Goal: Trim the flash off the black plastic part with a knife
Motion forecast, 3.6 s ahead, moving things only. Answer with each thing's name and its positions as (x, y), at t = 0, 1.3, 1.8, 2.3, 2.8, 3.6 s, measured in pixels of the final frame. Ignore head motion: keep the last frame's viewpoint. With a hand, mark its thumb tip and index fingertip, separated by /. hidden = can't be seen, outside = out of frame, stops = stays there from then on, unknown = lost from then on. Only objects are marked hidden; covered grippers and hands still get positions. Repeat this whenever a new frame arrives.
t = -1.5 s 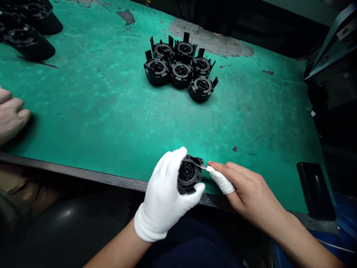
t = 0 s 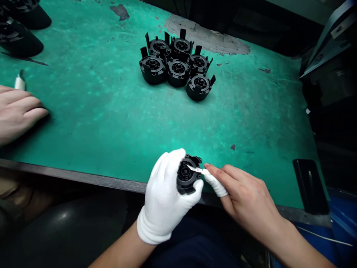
trimming knife: (203, 172) (205, 168) (208, 175) (206, 175) (201, 178) (200, 179)
left hand: (196, 180)/(186, 154) (192, 180)/(185, 152) (183, 180)/(184, 147) (189, 182)/(188, 145) (188, 183)/(192, 145) (191, 184)/(196, 147)
right hand: (221, 184)/(207, 168) (217, 179)/(206, 166) (222, 186)/(206, 174) (225, 190)/(201, 174) (223, 191)/(199, 177) (223, 188)/(201, 187)

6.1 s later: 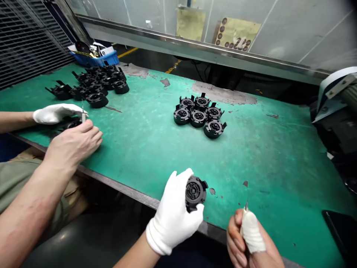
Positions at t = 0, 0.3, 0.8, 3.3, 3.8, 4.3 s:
round black plastic part: (194, 193) (193, 188) (196, 187) (185, 231) (183, 233) (187, 228)
trimming knife: hidden (231, 204) (212, 189) hidden (196, 232) (200, 226)
left hand: (195, 201)/(192, 172) (176, 188)/(172, 163) (205, 194)/(190, 167) (174, 211)/(178, 195) (174, 230)/(177, 211) (176, 232)/(186, 213)

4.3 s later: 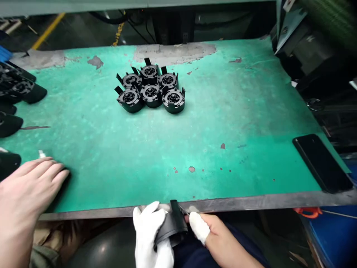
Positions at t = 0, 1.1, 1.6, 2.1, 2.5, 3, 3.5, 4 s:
round black plastic part: (172, 226) (137, 255) (151, 233) (153, 229) (154, 231) (155, 227) (155, 229) (155, 230)
trimming knife: (187, 214) (186, 233) (181, 227) (177, 221) (174, 217) (175, 219) stops
left hand: (166, 231)/(165, 213) (146, 240)/(120, 223) (146, 214)/(132, 200) (151, 213)/(141, 202) (166, 225)/(161, 224) (170, 224)/(161, 225) (167, 219)/(159, 231) (166, 221)/(159, 235)
right hand: (192, 216)/(185, 236) (177, 222)/(166, 234) unknown

